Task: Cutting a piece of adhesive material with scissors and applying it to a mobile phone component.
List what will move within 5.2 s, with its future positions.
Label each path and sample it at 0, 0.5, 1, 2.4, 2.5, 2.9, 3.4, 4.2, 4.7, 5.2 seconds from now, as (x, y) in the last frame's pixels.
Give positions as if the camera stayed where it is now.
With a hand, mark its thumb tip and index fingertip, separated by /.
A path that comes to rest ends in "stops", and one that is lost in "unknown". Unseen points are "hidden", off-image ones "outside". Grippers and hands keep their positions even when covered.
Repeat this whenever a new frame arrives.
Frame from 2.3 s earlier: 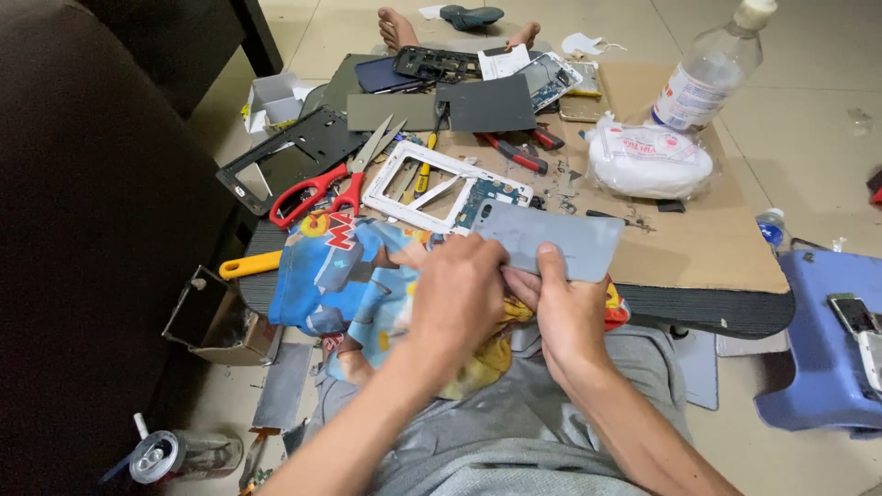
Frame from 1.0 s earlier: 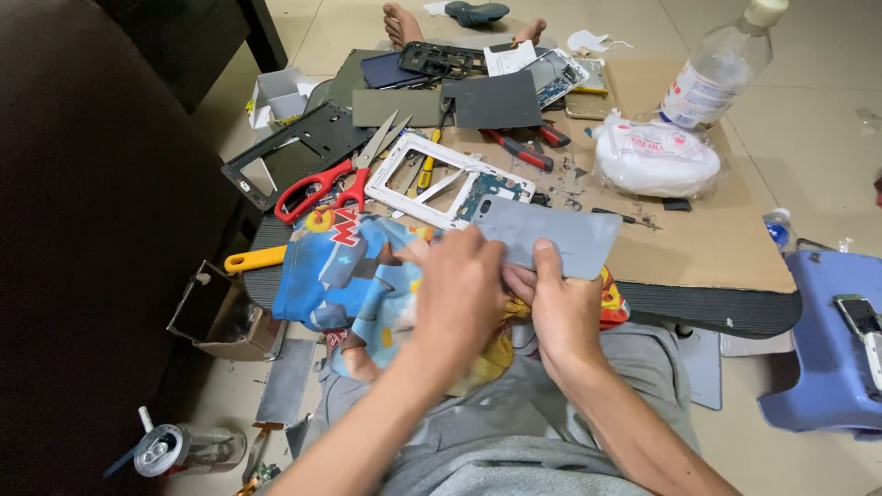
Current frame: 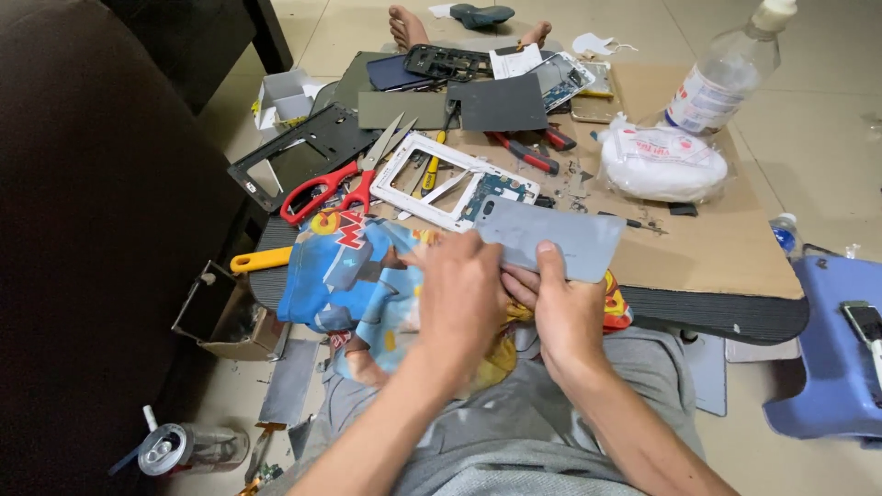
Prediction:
gray-blue phone back cover: (547, 240) (544, 238) (545, 236) (534, 242) (535, 241) (529, 242) (527, 241) stops
left hand: (495, 265)/(498, 259) (470, 245)/(479, 239) (463, 241)/(475, 229) (454, 223)/(463, 205) (459, 228)/(472, 218) (486, 246)/(500, 246) (477, 246)/(488, 243) (474, 247)/(489, 248) (434, 227)/(439, 212) (452, 234)/(461, 229)
right hand: (545, 247)/(558, 237) (545, 249)/(560, 238) (543, 241)/(558, 232) (562, 253)/(564, 244) (560, 254)/(562, 246) (556, 253)/(559, 245) stops

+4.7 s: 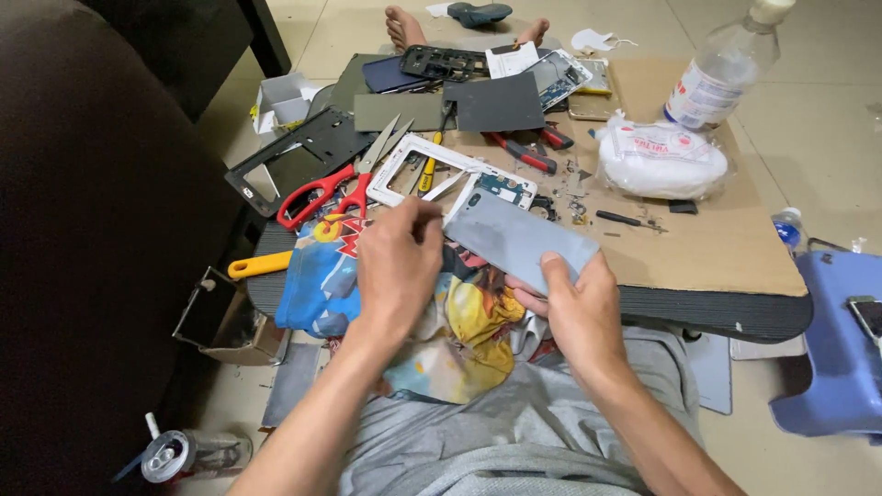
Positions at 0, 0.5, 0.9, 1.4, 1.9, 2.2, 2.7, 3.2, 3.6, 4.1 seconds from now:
left hand: (432, 230)/(437, 214) (450, 236)/(460, 231) (473, 256)/(479, 256) (474, 236)/(488, 230) (474, 229)/(489, 229) (468, 230)/(479, 227) (466, 220)/(474, 216) (463, 217)/(471, 212) (476, 230)/(485, 228) (440, 199)/(445, 182)

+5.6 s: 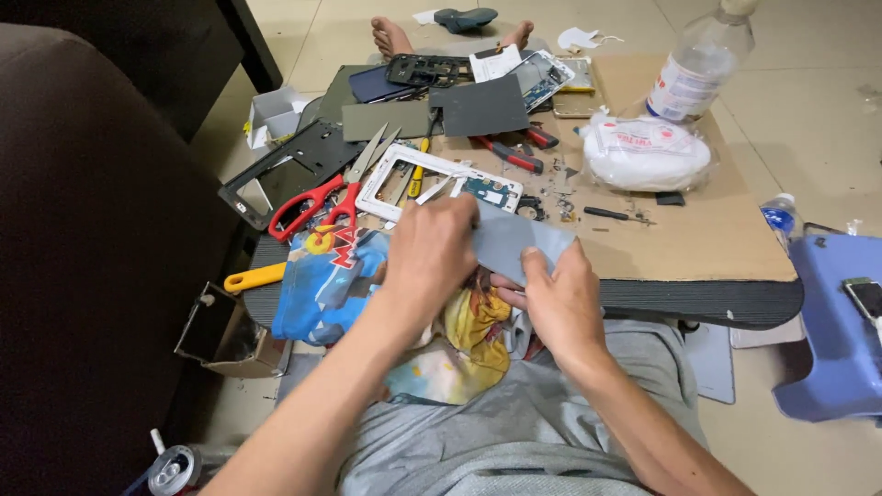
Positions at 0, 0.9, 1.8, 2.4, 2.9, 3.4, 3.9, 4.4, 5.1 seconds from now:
gray-blue phone back cover: (502, 242) (504, 244) (513, 226) (512, 227) stops
left hand: (458, 222)/(471, 223) (475, 240)/(484, 244) (446, 227)/(453, 214) (492, 230)/(495, 237) (481, 230)/(487, 243) (469, 228)/(476, 233) (469, 225)/(476, 233) (466, 225)/(470, 235) (464, 224)/(469, 229)
right hand: (533, 250)/(536, 248) (534, 250)/(535, 248) (522, 241)/(555, 221) stops

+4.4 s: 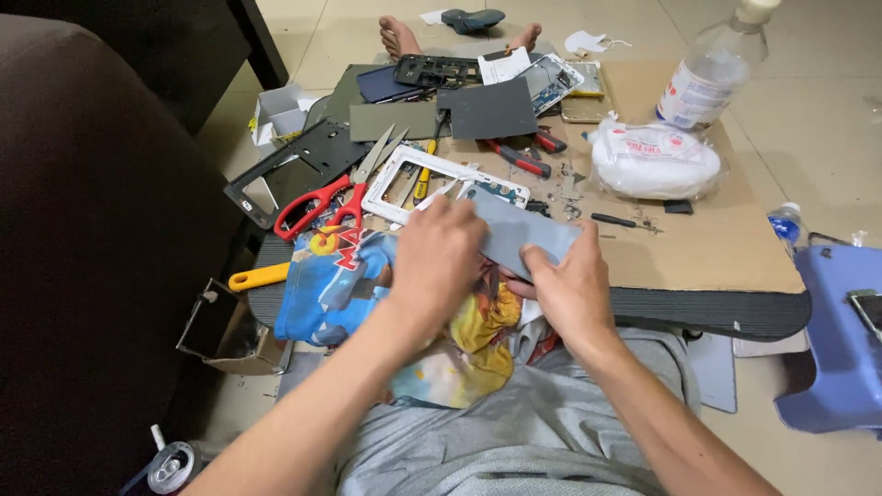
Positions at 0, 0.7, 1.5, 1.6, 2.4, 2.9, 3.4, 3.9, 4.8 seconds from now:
left hand: (473, 229)/(477, 239) (471, 228)/(476, 233) (477, 244)/(486, 246) (465, 239)/(471, 236) (461, 228)/(464, 230) (460, 231)/(460, 231) (487, 224)/(491, 236) (474, 225)/(480, 232) (472, 228)/(477, 231)

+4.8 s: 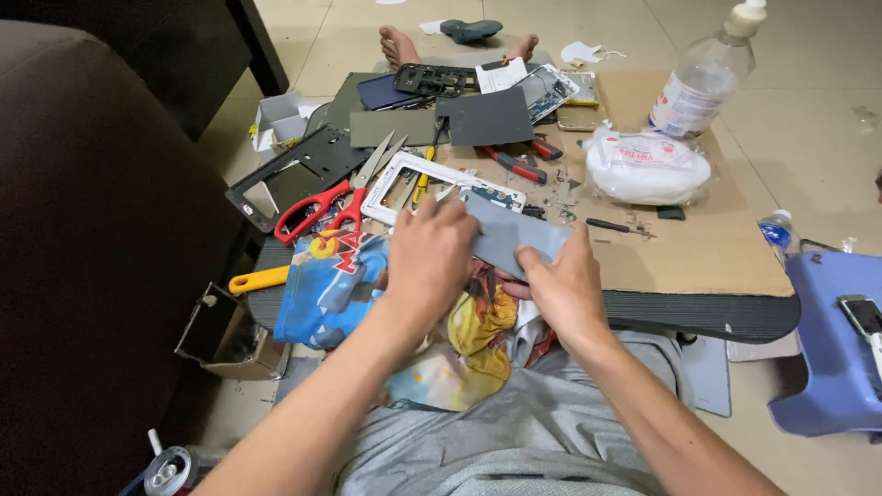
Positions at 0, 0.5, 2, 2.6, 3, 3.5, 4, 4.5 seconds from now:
left hand: (464, 231)/(469, 235) (434, 204)/(438, 199) (459, 221)/(463, 226) (474, 232)/(481, 241) (464, 221)/(469, 228) (464, 223)/(471, 230) (472, 225)/(480, 233) (479, 228)/(486, 242)
right hand: (524, 245)/(549, 234) (522, 244)/(540, 237) stops

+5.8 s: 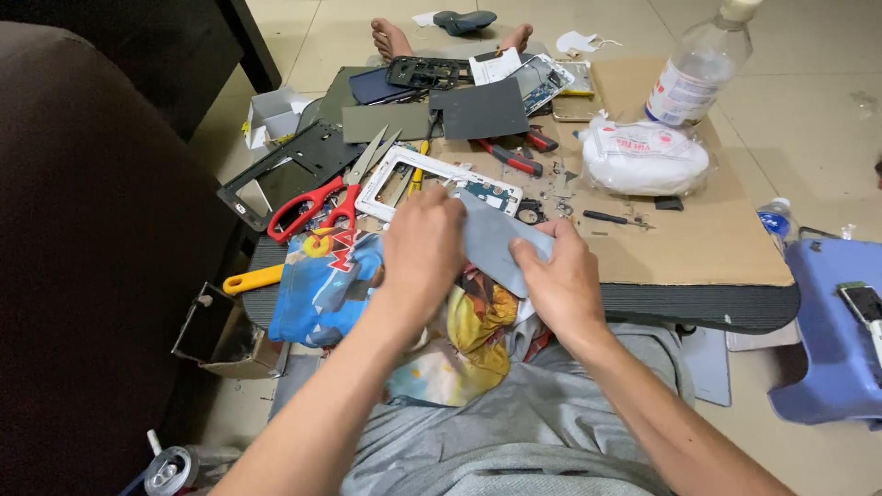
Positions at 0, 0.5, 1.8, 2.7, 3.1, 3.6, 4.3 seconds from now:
gray-blue phone back cover: (496, 241) (493, 237) (513, 227) stops
left hand: (456, 212)/(458, 221) (410, 214)/(417, 206) (454, 252)/(453, 231) (458, 248)/(449, 225) (459, 246)/(449, 219) (460, 263)/(452, 243) (457, 244)/(455, 225)
right hand: (517, 243)/(533, 236) (513, 241)/(526, 234) (473, 220)/(478, 199) stops

